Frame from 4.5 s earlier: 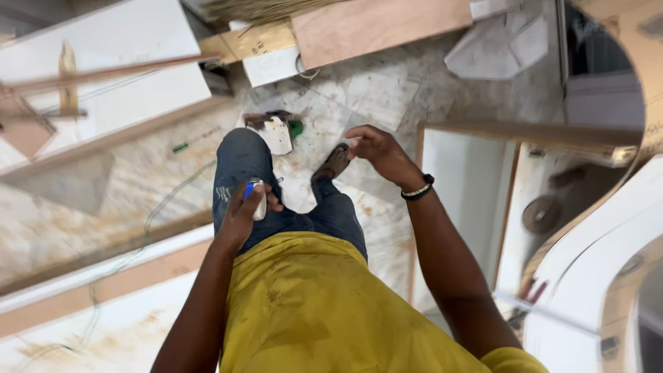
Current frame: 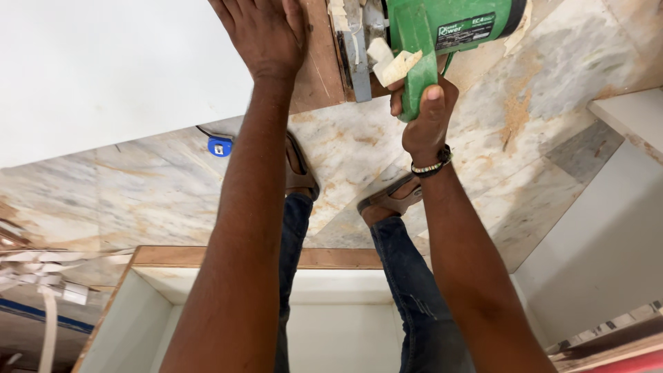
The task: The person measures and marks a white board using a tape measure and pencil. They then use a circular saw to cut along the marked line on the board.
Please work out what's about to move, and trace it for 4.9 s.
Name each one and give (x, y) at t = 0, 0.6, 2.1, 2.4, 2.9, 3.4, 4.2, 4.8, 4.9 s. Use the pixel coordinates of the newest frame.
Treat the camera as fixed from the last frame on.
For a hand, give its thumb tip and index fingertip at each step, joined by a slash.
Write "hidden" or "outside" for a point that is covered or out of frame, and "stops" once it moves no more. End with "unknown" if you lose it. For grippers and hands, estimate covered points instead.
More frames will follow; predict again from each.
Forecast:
green circular saw: (425, 31) (431, 48) outside outside outside outside outside outside outside
right hand: (443, 91)/(395, 89) (435, 116)/(400, 114) (421, 65)/(389, 72) (414, 22)/(382, 43) outside outside outside outside outside

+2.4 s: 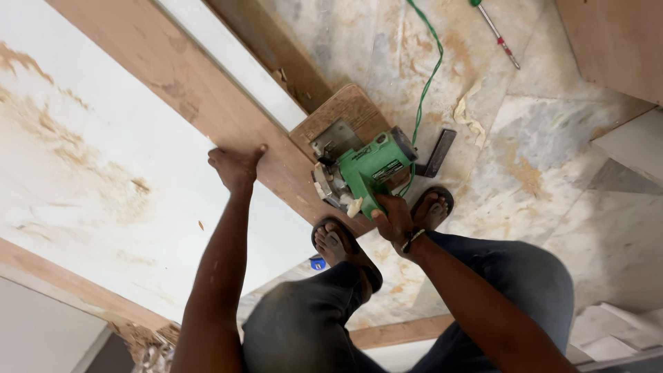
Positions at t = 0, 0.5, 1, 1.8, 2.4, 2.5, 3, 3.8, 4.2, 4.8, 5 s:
green circular saw: (365, 166) (346, 143) (325, 128) (303, 107) (280, 80) (276, 73) (254, 47) (249, 38) (241, 29) (233, 18) (217, 11)
green power cord: (439, 57) (439, 57) (439, 57) (439, 57) (439, 57) (439, 57) (439, 57) outside outside (231, 220) (196, 140)
left hand: (267, 148)/(224, 151) (267, 146)/(222, 149) (262, 143)/(223, 149) (206, 104)/(181, 114) (204, 105)/(176, 110) (205, 110)/(177, 114) (207, 109)/(185, 111) outside outside (137, 231)/(164, 220) (105, 141)/(126, 97)
right hand: (371, 210)/(370, 207) (351, 188)/(348, 178) (330, 164)/(328, 158) (318, 145)/(316, 150) (293, 125)/(304, 135) (287, 119)/(298, 126) (264, 96)/(278, 111) (249, 78)/(262, 93) (241, 71)/(257, 89) (239, 54)/(257, 71) (224, 49)/(238, 70)

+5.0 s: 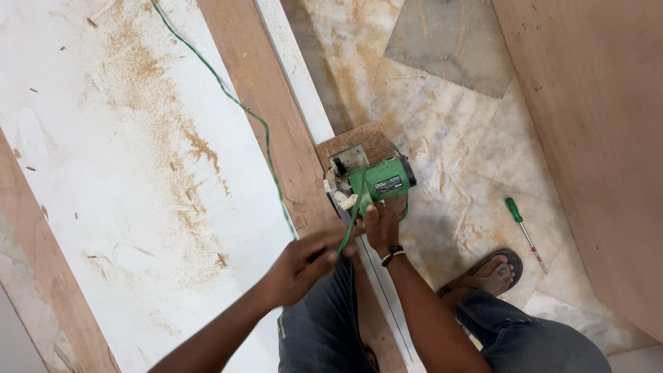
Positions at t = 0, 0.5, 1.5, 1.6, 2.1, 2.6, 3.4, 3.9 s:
green circular saw: (371, 181) (369, 176) (362, 157) (362, 160) (357, 149) (347, 124) (326, 75) (311, 57)
green power cord: (334, 256) (393, 298) (331, 253) stops
left hand: (335, 256)/(352, 235) (375, 297)/(407, 278) (262, 101)/(241, 101) (263, 99)/(243, 104) (262, 94)/(239, 102) (264, 94)/(238, 102) (265, 97)/(238, 102) (268, 97)/(239, 101)
right hand: (370, 205)/(363, 214) (368, 198)/(360, 206) (368, 182)/(357, 193) (368, 181)/(357, 193) (364, 174)/(353, 185) (350, 145)/(342, 158) (328, 87)/(321, 110) (315, 49)/(310, 73)

